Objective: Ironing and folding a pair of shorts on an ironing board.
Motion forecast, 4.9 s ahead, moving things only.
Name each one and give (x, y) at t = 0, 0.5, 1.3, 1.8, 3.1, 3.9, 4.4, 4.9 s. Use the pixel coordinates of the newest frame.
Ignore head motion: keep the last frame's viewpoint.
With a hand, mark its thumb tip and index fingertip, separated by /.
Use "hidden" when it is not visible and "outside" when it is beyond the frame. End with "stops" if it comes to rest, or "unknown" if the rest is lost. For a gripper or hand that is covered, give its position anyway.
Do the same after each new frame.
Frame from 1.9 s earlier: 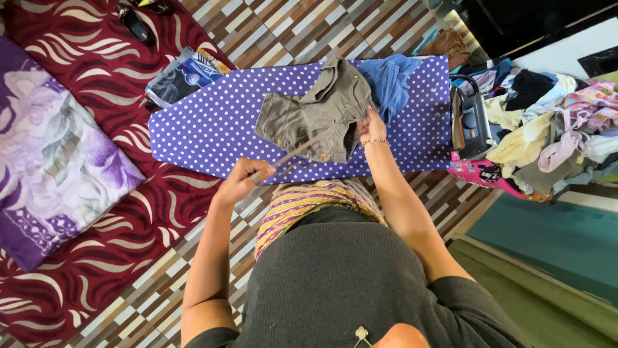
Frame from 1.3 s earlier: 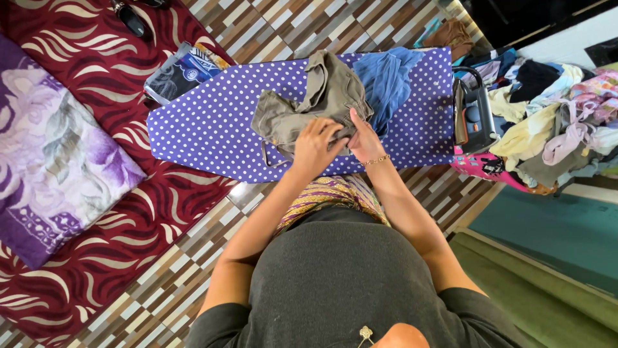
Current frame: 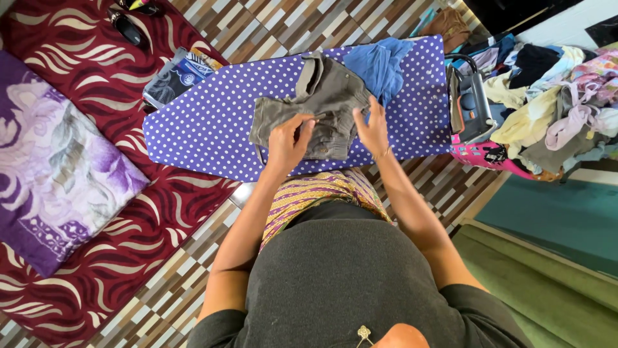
khaki drawstring shorts: (314, 108) (313, 109) (308, 120) (307, 118) (312, 118) (304, 118) (301, 112) (302, 111)
left hand: (313, 122)/(313, 117) (333, 130)/(338, 127) (324, 156)/(318, 149) (320, 153)/(318, 148) (262, 101)/(258, 100) (295, 149)/(287, 151) (315, 116)/(321, 114) (315, 113)/(317, 124)
right hand: (354, 110)/(372, 95) (372, 117)/(366, 129) (328, 150)/(328, 147) (325, 149)/(324, 147) (366, 90)/(363, 82) (350, 127)/(352, 130) (328, 109)/(321, 109) (320, 118)/(319, 111)

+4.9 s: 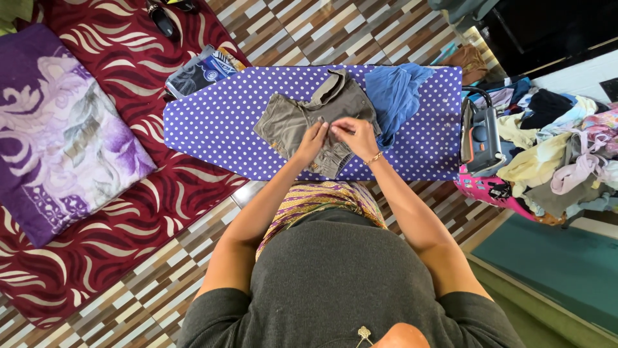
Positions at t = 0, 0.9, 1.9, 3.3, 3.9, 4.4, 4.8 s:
khaki drawstring shorts: (316, 118) (317, 121) (316, 128) (299, 112) (318, 124) (320, 121) (311, 125)
blue garment: (396, 95) (396, 95) (396, 95) (396, 95) (393, 96) (268, 136) (192, 116)
left hand: (327, 122)/(327, 133) (322, 147)/(331, 137) (290, 155)/(285, 160) (266, 145)/(253, 144) (277, 154)/(272, 148) (255, 123)/(267, 125) (210, 135)/(186, 127)
right hand: (333, 127)/(333, 120) (338, 138)/(332, 141) (384, 147)/(385, 150) (334, 151)/(340, 132) (379, 136)/(395, 119) (281, 183)/(268, 159) (359, 150)/(365, 142)

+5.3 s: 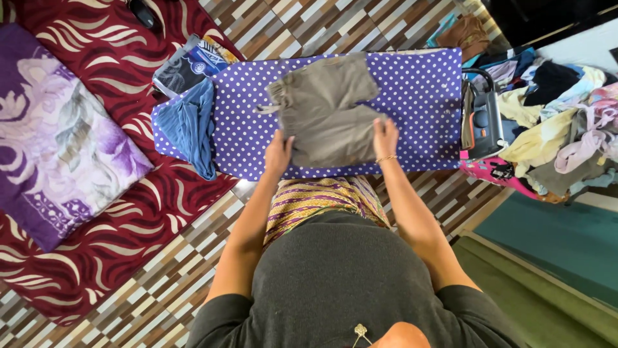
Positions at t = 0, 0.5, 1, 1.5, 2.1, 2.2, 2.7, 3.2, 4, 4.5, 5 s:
khaki drawstring shorts: (326, 110) (333, 114) (339, 107) (330, 108) (331, 103) (327, 102) (321, 103) stops
clothes iron: (481, 119) (481, 119) (481, 119) (474, 108) (335, 139) (344, 127) (330, 122) (319, 122) (330, 136) (354, 158) (336, 144)
left hand: (293, 135)/(284, 133) (347, 149)/(354, 131) (369, 146)/(373, 120) (384, 158)/(388, 131) (294, 135)/(286, 135) (290, 134)/(283, 134) (279, 116)/(277, 113) (280, 111)/(278, 119) stops
right hand: (376, 117)/(378, 125) (379, 127)/(361, 133) (390, 148)/(393, 137) (467, 103)/(483, 104) (328, 143)/(339, 129) (335, 132)/(349, 122) (326, 123)/(342, 116) (314, 128)/(325, 113) (323, 144)/(338, 132) (350, 168)/(355, 160) (328, 156)/(339, 142)

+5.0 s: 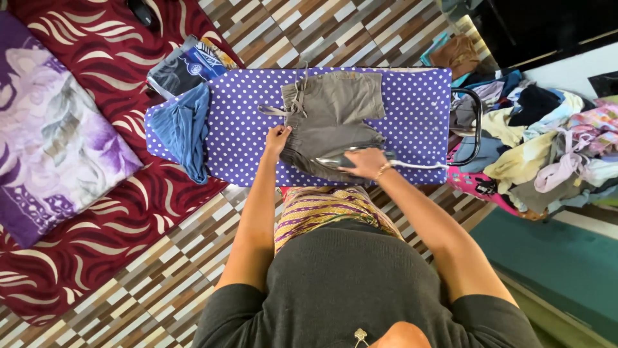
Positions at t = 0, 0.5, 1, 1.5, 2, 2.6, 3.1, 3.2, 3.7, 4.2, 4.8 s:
khaki drawstring shorts: (331, 123) (330, 123) (330, 114) (326, 114) (295, 112) (299, 120) (294, 137) (295, 136) (301, 136) (322, 134) (320, 131)
clothes iron: (348, 160) (351, 170) (348, 160) (387, 159) (422, 141) (428, 147) (428, 147) (428, 147) (428, 147) (428, 147) (419, 141)
left hand: (292, 123)/(289, 132) (290, 123)/(286, 130) (290, 133)/(284, 133) (283, 141)/(275, 137) (336, 148)/(325, 124) (286, 176)/(292, 164) (315, 162)/(320, 137) (314, 167)/(322, 140) (312, 172)/(337, 155) (345, 152)/(348, 138) (360, 164)/(358, 133)
right hand: (338, 171)/(348, 158) (344, 179)/(355, 165) (337, 169)/(350, 159) (383, 150)/(396, 151) (413, 129)/(430, 117) (339, 144)/(349, 146) (332, 181)/(330, 171) (333, 178)/(330, 168) (339, 170)/(339, 154) (375, 165)/(368, 152) (420, 124)/(434, 131)

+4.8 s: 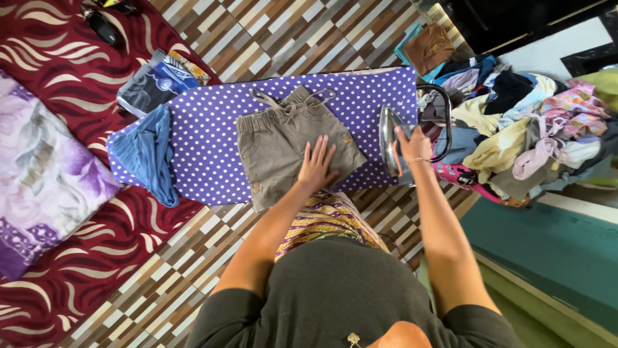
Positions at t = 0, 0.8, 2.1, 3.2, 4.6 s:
clothes iron: (397, 144) (326, 148) (317, 155) (333, 145) (437, 145)
left hand: (339, 172)/(334, 142) (288, 180)/(283, 144) (301, 194)/(288, 162) (273, 166)/(270, 131) (273, 115)/(254, 92)
right hand: (396, 127)/(411, 132) (321, 142)/(335, 140) (314, 157)/(324, 158) (322, 154)/(336, 145) (382, 142)/(388, 133)

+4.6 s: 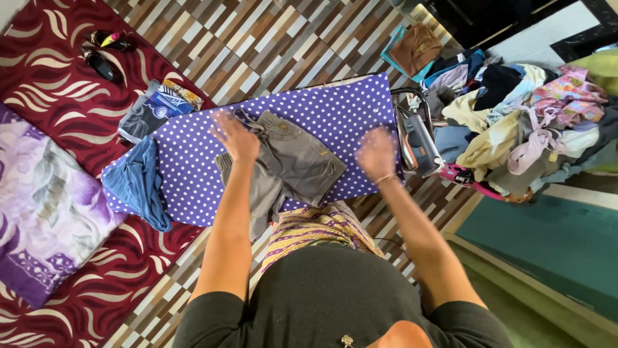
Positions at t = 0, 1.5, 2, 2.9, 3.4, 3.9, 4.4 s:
khaki drawstring shorts: (282, 164) (300, 144) (299, 146) (294, 139) (291, 146) (304, 147) (299, 146)
clothes iron: (418, 141) (418, 141) (418, 141) (418, 141) (418, 141) (391, 146) (340, 182)
left hand: (248, 132)/(226, 112) (269, 204)/(270, 192) (320, 172)/(320, 152) (333, 160)/(335, 138) (351, 192)/(344, 157) (286, 194)/(279, 180) (280, 183)/(261, 174)
right hand: (361, 148)/(367, 137) (354, 179)/(352, 176) (345, 134)/(351, 145) (347, 138)/(338, 140) (406, 136)/(420, 125) (392, 139)/(400, 145) (336, 169)/(341, 175)

